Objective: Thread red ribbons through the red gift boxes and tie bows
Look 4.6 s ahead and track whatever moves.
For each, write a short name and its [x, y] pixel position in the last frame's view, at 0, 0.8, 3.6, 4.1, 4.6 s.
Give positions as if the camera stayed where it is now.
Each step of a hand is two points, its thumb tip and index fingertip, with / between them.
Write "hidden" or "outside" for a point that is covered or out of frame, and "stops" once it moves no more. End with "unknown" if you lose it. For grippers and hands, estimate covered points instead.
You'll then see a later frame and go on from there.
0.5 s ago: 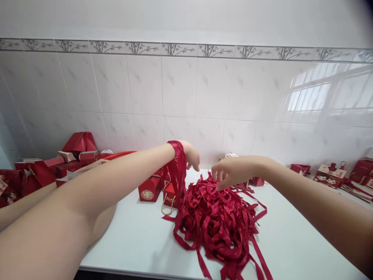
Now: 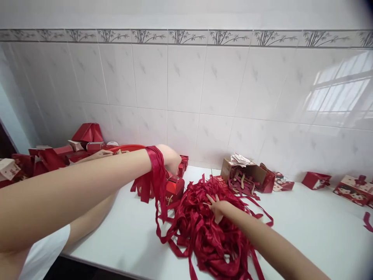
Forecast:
bunch of red ribbons: [211, 224] [215, 163] [208, 180] stops
right hand: [210, 226]/[203, 203] [213, 145]/[215, 140] unknown

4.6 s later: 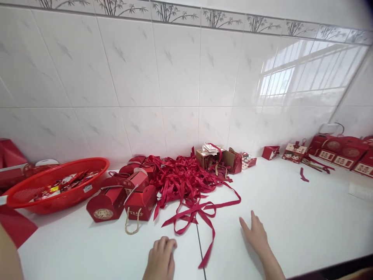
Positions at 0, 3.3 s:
left hand: [172, 256]/[181, 248] [183, 196]/[180, 189]
right hand: [241, 216]/[249, 209] [181, 158]/[181, 157]

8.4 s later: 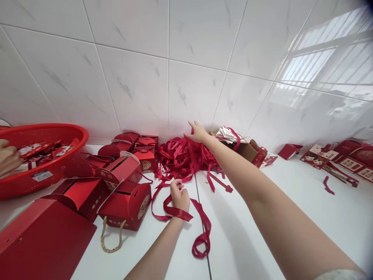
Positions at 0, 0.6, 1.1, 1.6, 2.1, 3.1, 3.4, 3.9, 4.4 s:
small red gift box with gold rope handle: [125, 205] [125, 205] [125, 205] [125, 205] [125, 205] [130, 213] [151, 250] outside hidden
red satin ribbon: hidden hidden hidden hidden [212, 183] outside outside outside outside
loose red ribbon strand: [203, 232] [203, 232] [203, 232] [204, 212] hidden hidden hidden hidden hidden

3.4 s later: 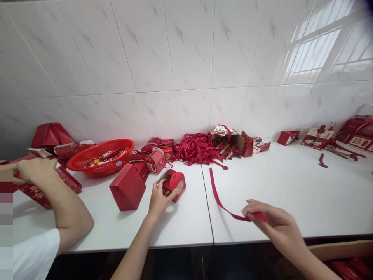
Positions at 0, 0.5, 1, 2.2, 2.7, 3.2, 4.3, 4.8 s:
small red gift box with gold rope handle: [174, 185] [204, 219] [204, 218] [204, 218] [199, 216] [198, 220] [204, 216] [204, 216]
red satin ribbon: [227, 211] [227, 226] [226, 224] hidden [196, 204] [192, 206] [197, 213] [205, 209]
left hand: [176, 189]/[167, 180] [206, 233]/[195, 209] [195, 208]/[192, 192] [199, 201]/[193, 189] [193, 204]/[195, 198] [192, 208]/[194, 205] [186, 202]/[183, 203] [179, 209]/[169, 222]
right hand: [252, 218]/[248, 217] [218, 219]/[217, 206] [221, 217]/[219, 204] unknown

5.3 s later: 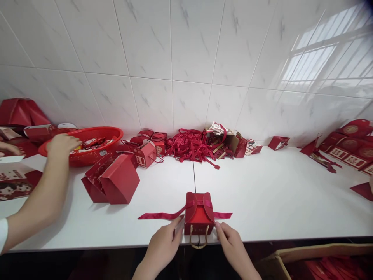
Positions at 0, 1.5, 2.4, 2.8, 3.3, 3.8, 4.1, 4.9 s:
small red gift box with gold rope handle: [199, 213] [199, 213] [199, 213] [199, 213] [199, 213] [191, 230] [193, 226] [193, 224]
red satin ribbon: [195, 204] [202, 202] [198, 183] [191, 193] [190, 211] [191, 214] stops
left hand: [184, 229]/[185, 218] [182, 167]/[185, 162] [201, 184]/[199, 198] [186, 176]/[195, 205] [134, 214]/[131, 223] [180, 206]/[176, 208] [184, 207]/[177, 215] [174, 233]/[170, 235]
right hand: [216, 224]/[216, 239] [234, 170]/[229, 172] [204, 177]/[198, 184] [207, 189]/[194, 190] [244, 211]/[243, 212] [209, 206]/[205, 194] [203, 208]/[203, 197] [214, 225]/[216, 237]

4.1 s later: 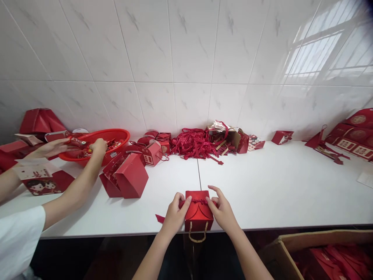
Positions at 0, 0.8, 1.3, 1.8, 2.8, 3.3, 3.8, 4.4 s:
small red gift box with gold rope handle: [198, 211] [199, 212] [200, 219] [198, 217] [200, 217] [196, 223] [253, 187] [294, 159]
red satin ribbon: [198, 202] [195, 202] [192, 203] [192, 204] [198, 208] [192, 212] [255, 180] hidden
left hand: [190, 197]/[184, 204] [182, 219]/[178, 222] [192, 209]/[203, 207] [194, 210]/[205, 211] [181, 209]/[182, 212] [171, 216]/[170, 199] [132, 202]/[116, 198] [129, 175]/[96, 175]
right hand: [207, 197]/[207, 189] [217, 212]/[220, 223] [201, 207]/[199, 213] [204, 214]/[207, 214] [221, 211]/[219, 203] [204, 249]/[202, 199] [239, 197]/[272, 191] [239, 206]/[247, 199]

